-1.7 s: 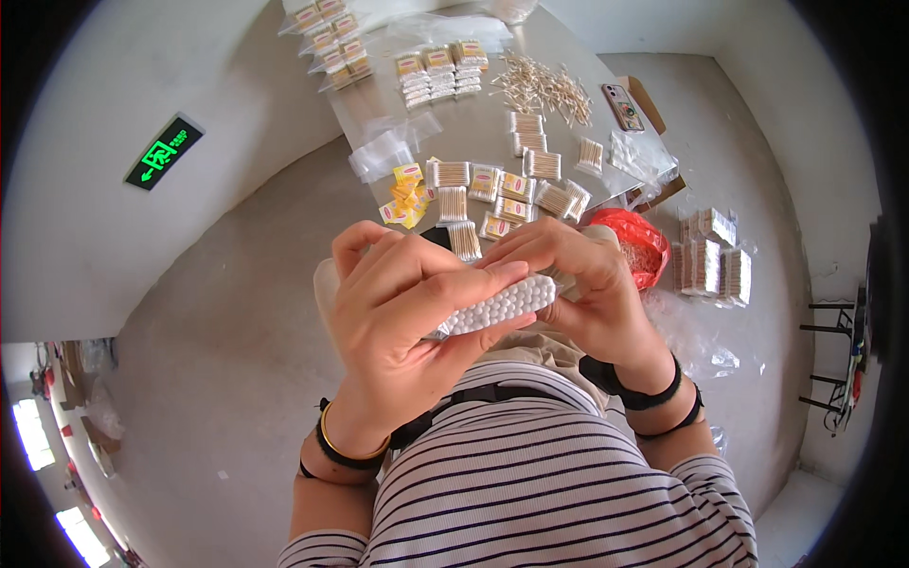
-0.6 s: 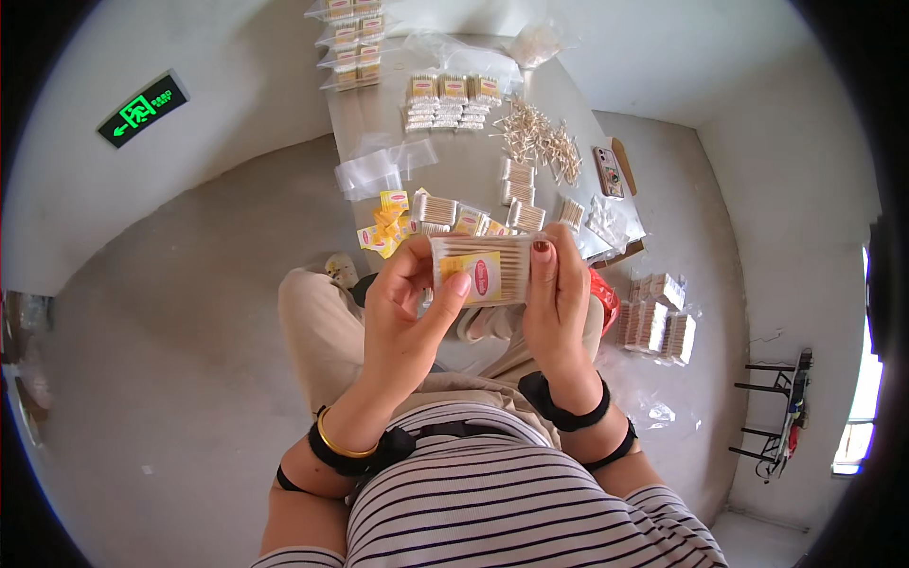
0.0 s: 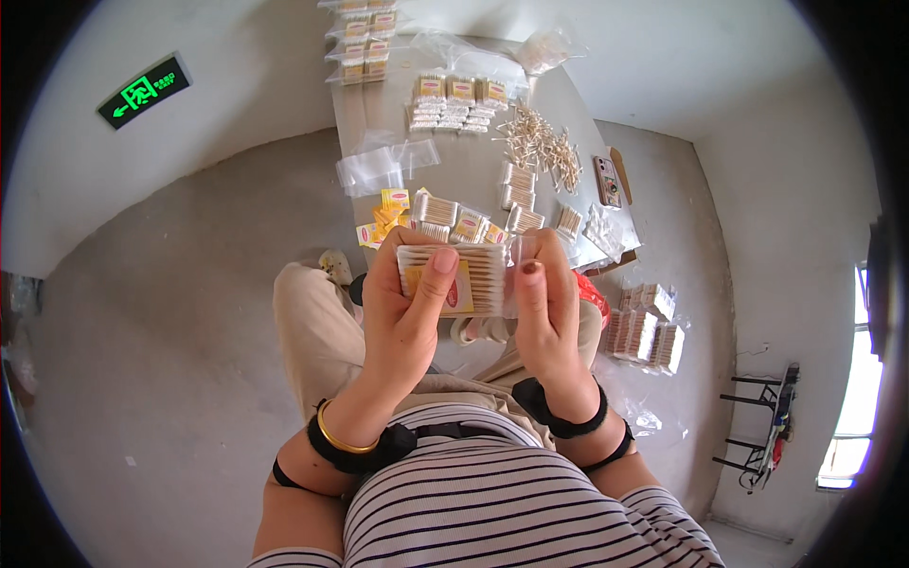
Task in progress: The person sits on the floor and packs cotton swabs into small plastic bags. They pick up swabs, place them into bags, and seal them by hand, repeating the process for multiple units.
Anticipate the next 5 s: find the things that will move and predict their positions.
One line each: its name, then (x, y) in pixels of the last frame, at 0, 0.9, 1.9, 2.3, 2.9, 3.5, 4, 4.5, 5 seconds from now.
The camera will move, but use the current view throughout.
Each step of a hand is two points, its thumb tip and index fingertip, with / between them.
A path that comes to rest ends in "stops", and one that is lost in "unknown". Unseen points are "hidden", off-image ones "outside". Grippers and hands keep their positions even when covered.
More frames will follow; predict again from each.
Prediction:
cotton swab pack with yellow label: (454, 280) (452, 278) (491, 315) (464, 290) (469, 224) (479, 169) (486, 164) (483, 171) (482, 175)
left hand: (445, 249)/(447, 254) (448, 267)/(437, 248) (459, 277)/(463, 273) (461, 228)/(467, 230) (479, 215)/(479, 208) (431, 164)/(433, 171) (434, 163)/(434, 167) (435, 167)/(435, 172) (440, 173)/(439, 178)
right hand: (524, 253)/(513, 274) (506, 282)/(516, 277) (538, 280)/(540, 269) (483, 246)/(495, 254) (475, 190)/(477, 206) (487, 156)/(495, 168) (496, 152)/(501, 164) (492, 158)/(499, 169) (490, 162)/(497, 168)

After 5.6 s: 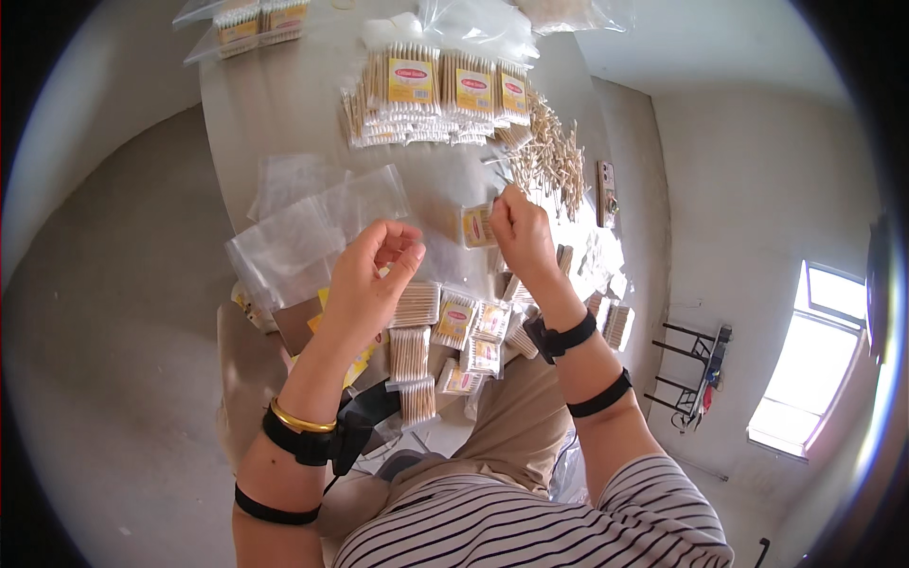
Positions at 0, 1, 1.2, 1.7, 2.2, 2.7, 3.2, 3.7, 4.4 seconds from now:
cotton swab pack with yellow label: (481, 226) (493, 218) (495, 221) (463, 230) (454, 264) (454, 268) (414, 269) (434, 283) (372, 234)
left hand: (422, 251)/(417, 244) (425, 248)/(418, 241) (426, 243)/(423, 240) (451, 255)/(443, 249) (449, 263)/(442, 240) (434, 250)/(429, 249) (383, 222)/(381, 234) (391, 246)/(402, 255) (346, 206)/(353, 195)
right hand: (496, 204)/(503, 212) (499, 200)/(510, 221) (527, 188)/(518, 210) (519, 232)/(505, 226) (487, 259)/(479, 249) (475, 248)/(477, 238) (452, 286)/(435, 223) (448, 296)/(431, 263) (536, 186)/(538, 169)

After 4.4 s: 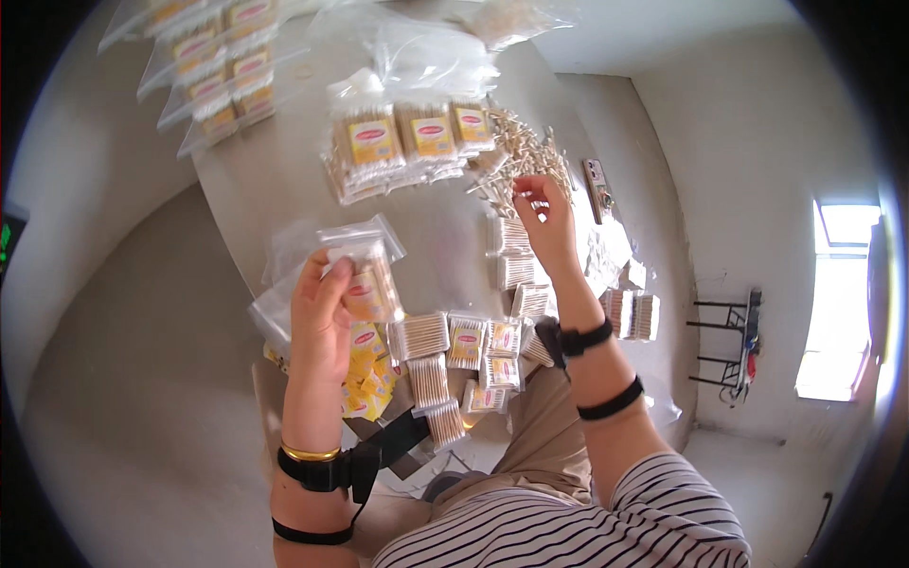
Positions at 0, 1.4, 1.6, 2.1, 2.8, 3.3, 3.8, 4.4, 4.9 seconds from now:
cotton swab pack with yellow label: (366, 281) (298, 242) (279, 236) (306, 208) (315, 206) stops
cotton swab pack with yellow label: (472, 124) (491, 168) (361, 250) (309, 198) (313, 195) stops
left hand: (338, 262)/(344, 249) (288, 252)/(263, 237) (280, 245)/(249, 234) (286, 217)/(273, 190) (327, 225)/(300, 183) (319, 224)/(299, 180) (273, 245)/(262, 197) (287, 320)/(279, 285) (448, 438)/(453, 419)
right hand: (517, 200)/(514, 183) (517, 180)/(508, 165) (391, 250)/(392, 240) (329, 208)/(331, 202) (355, 220)/(343, 183) (378, 174)/(361, 140) (455, 228)/(454, 196) (543, 317)/(547, 301) (537, 257)/(534, 244)

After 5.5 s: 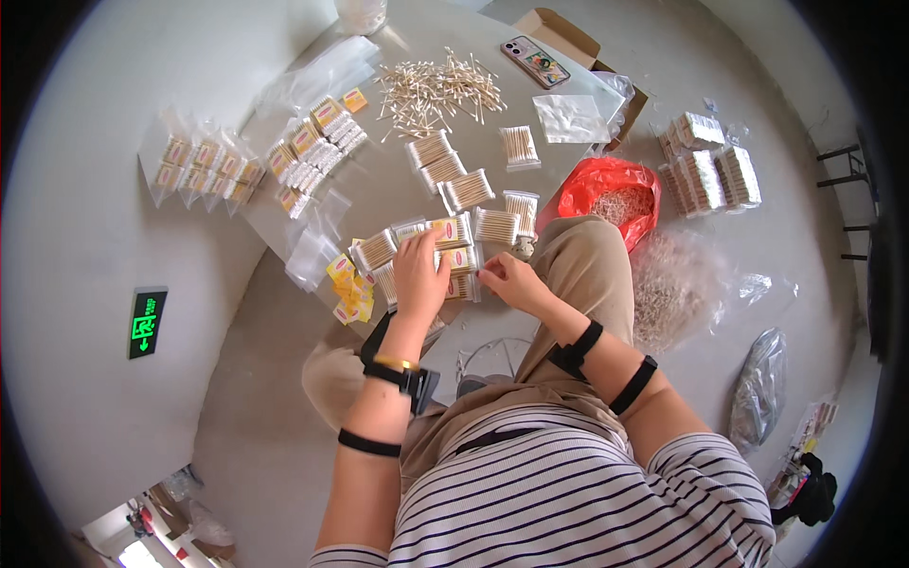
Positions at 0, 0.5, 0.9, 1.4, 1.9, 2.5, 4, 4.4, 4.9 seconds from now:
cotton swab pack with yellow label: (450, 231) (450, 227) (434, 254) (491, 371) (492, 434) (487, 490) (500, 515) (501, 517) (493, 529)
left hand: (444, 256)/(442, 232) (433, 236)/(437, 208) (444, 279)/(438, 240) (483, 388)/(484, 368) (486, 454)/(480, 443) (477, 475)/(470, 477) (505, 507)/(486, 498) (508, 494)/(488, 497) (507, 518)/(483, 512)
right hand: (478, 274)/(488, 265) (458, 273)/(467, 277) (485, 261)/(489, 255) (498, 355)/(482, 332) (492, 403)/(478, 390) (507, 507)/(497, 468) (518, 520)/(516, 494) (519, 525)/(515, 499) (521, 531)/(513, 504)

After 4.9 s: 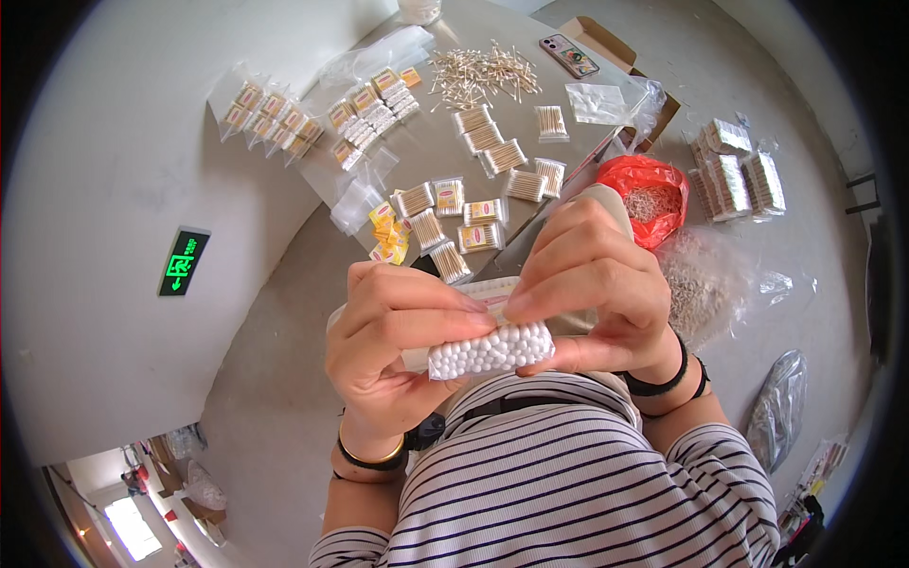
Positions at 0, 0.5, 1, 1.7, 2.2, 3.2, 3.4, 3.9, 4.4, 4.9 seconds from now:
cotton swab pack with yellow label: (490, 345) (460, 334) (408, 244) (406, 243) (401, 236) (450, 152) (444, 144) (454, 149) (404, 166) (457, 260)
left hand: (508, 362)/(482, 325) (487, 346)/(453, 305) (361, 256)/(369, 218) (361, 232)/(375, 222) (372, 213)/(393, 216) (388, 215)/(406, 214) (393, 219)/(410, 216) (386, 218)/(400, 215) (384, 169)/(390, 158) (454, 259)/(436, 222)
right hand: (521, 367)/(512, 310) (525, 370)/(511, 281) (460, 235)/(462, 229) (434, 188)/(444, 203) (416, 191)/(439, 211) (438, 138)/(453, 142) (437, 132)/(450, 134) (445, 128)/(458, 130) (446, 127)/(440, 151) (462, 239)/(442, 208)

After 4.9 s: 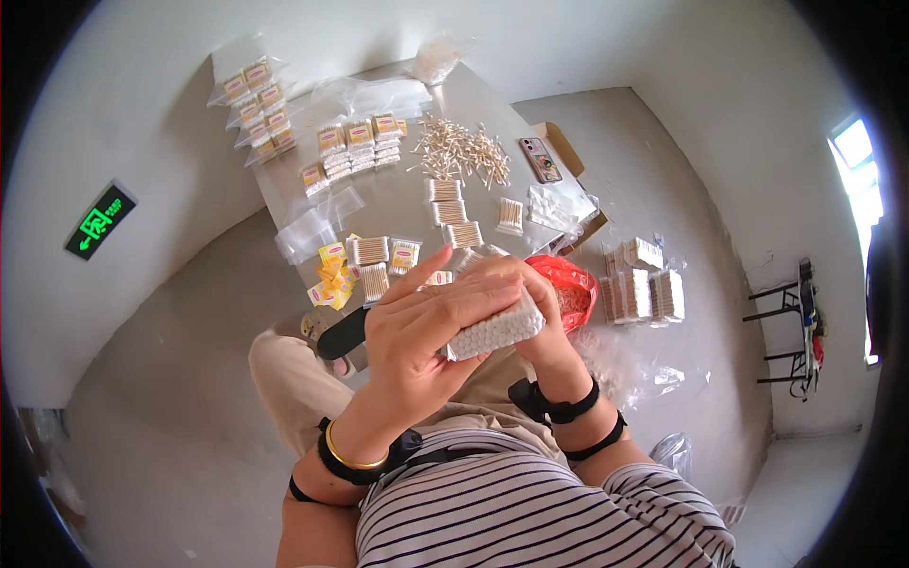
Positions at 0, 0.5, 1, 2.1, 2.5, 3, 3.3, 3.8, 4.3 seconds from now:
cotton swab pack with yellow label: (490, 327) (520, 369) (504, 373) (499, 386) (502, 399) (500, 402) (485, 385) (446, 311) (441, 305)
left hand: (499, 325)/(510, 293) (525, 360)/(537, 338) (500, 357)/(521, 332) (520, 374)/(523, 342) (534, 402)/(532, 363) (533, 407)/(528, 362) (517, 385)/(519, 342) (481, 334)/(455, 254) (443, 305)/(445, 244)
right hand: (484, 308)/(468, 276) (478, 349)/(466, 327) (473, 358)/(459, 331) (466, 355)/(455, 332) (472, 361)/(459, 346) (468, 366)/(456, 350) (457, 366)/(451, 350) (449, 370)/(430, 339) (447, 370)/(428, 348)

